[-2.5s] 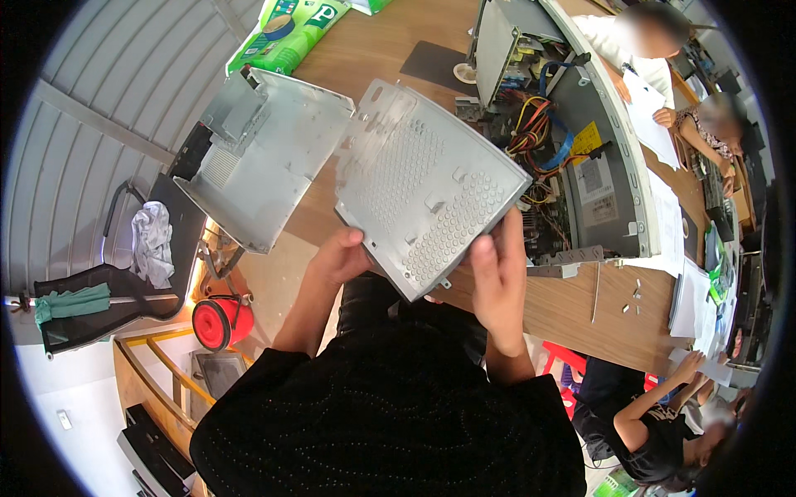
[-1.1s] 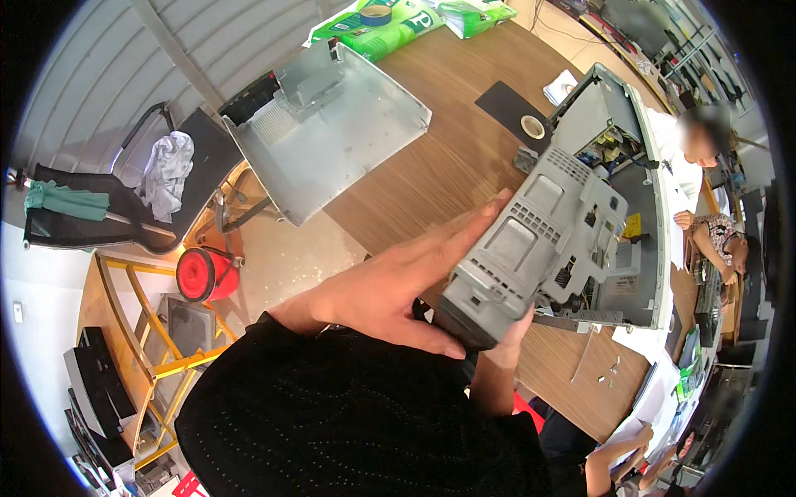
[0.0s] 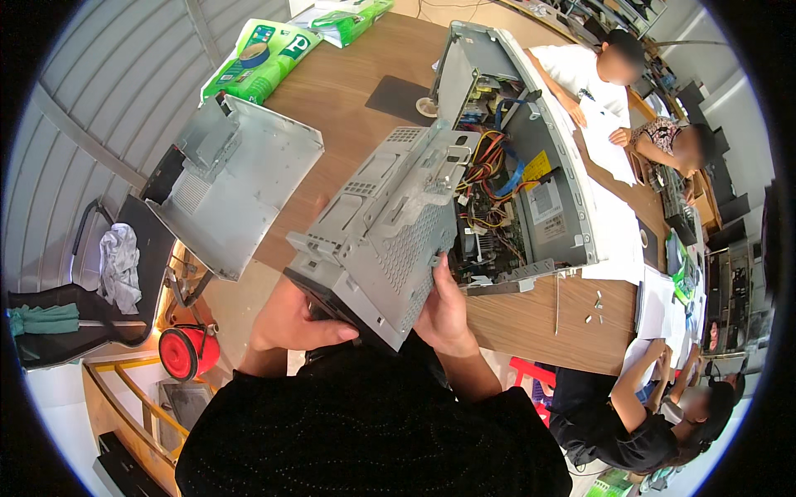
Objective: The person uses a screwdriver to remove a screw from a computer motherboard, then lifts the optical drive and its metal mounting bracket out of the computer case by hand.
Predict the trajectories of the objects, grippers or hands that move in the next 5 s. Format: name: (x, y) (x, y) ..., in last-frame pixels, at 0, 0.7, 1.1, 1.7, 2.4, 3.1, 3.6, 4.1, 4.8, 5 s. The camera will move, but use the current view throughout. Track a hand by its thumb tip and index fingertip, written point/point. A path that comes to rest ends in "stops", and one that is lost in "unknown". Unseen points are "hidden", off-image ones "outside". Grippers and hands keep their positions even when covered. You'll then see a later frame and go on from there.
optical drive in gray metal bracket: (379, 236) (382, 274) (468, 186) (355, 160) (486, 177) (379, 195) (399, 233) (422, 255) (418, 302) (451, 262)
left hand: (352, 342)/(342, 233) (372, 257)/(400, 161) (416, 136)/(439, 117) (345, 81)/(398, 86) (445, 102)/(456, 116) (362, 125)/(405, 127) (323, 182)/(366, 170) (392, 269)/(387, 164) (398, 253)/(429, 190) (425, 214)/(471, 177)
right hand: (440, 256)/(404, 234) (431, 272)/(389, 268) (498, 271)/(415, 310) (456, 298)/(475, 279) (524, 297)/(586, 283) (390, 352)/(455, 320) (389, 317)/(460, 277) (406, 323)/(450, 283) (502, 331)/(516, 321) (498, 321)/(561, 284)

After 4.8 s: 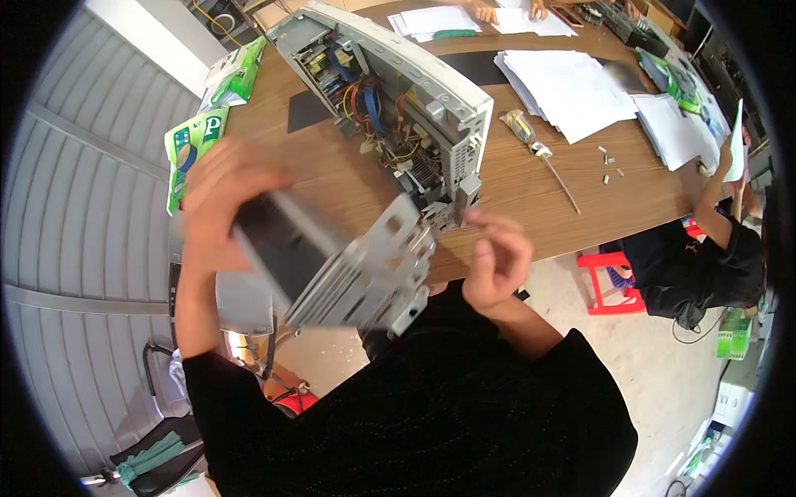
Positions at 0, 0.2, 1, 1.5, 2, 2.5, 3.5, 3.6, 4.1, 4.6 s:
optical drive in gray metal bracket: (342, 267) (365, 214) (380, 178) (379, 174) (376, 173) (378, 177) (365, 184) (364, 184) (321, 238) (334, 263)
left hand: (302, 238)/(278, 178) (316, 192)/(314, 140) (350, 171)/(352, 98) (352, 162)/(353, 93) (347, 143)/(352, 91) (340, 179)/(351, 98) (317, 144)/(312, 93) (316, 149)/(313, 97) (251, 208)/(233, 182) (276, 250)/(257, 241)
right hand: (483, 245)/(489, 226) (453, 239)/(507, 162) (394, 245)/(471, 146) (383, 240)/(473, 146) (372, 241)/(455, 158) (379, 251)/(462, 170) (411, 254)/(467, 193) (411, 253)/(465, 194) (416, 260)/(475, 199) (421, 244)/(488, 186)

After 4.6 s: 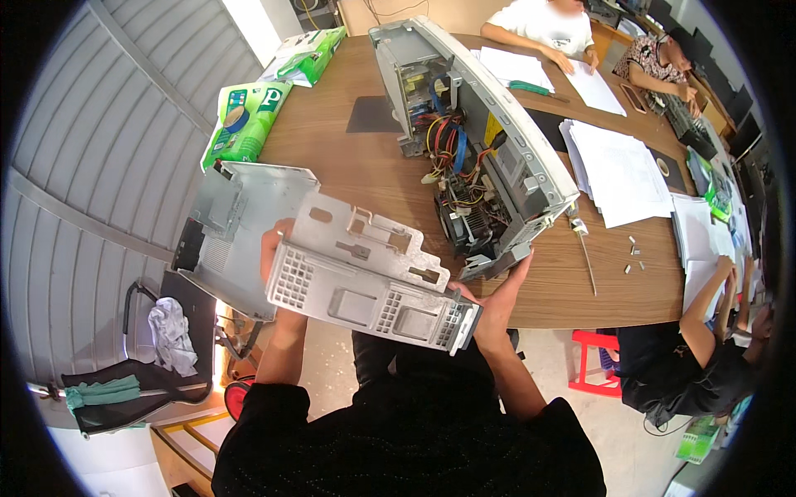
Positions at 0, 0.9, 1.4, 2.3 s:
optical drive in gray metal bracket: (371, 280) (472, 174) (476, 164) (460, 164)
left hand: (317, 249)/(299, 233) (400, 165)/(428, 136) (413, 148)/(435, 128) (413, 136)/(422, 108)
right hand: (450, 285)/(528, 250) (456, 273)/(566, 220) (465, 241)/(556, 204) (447, 249)/(591, 203)

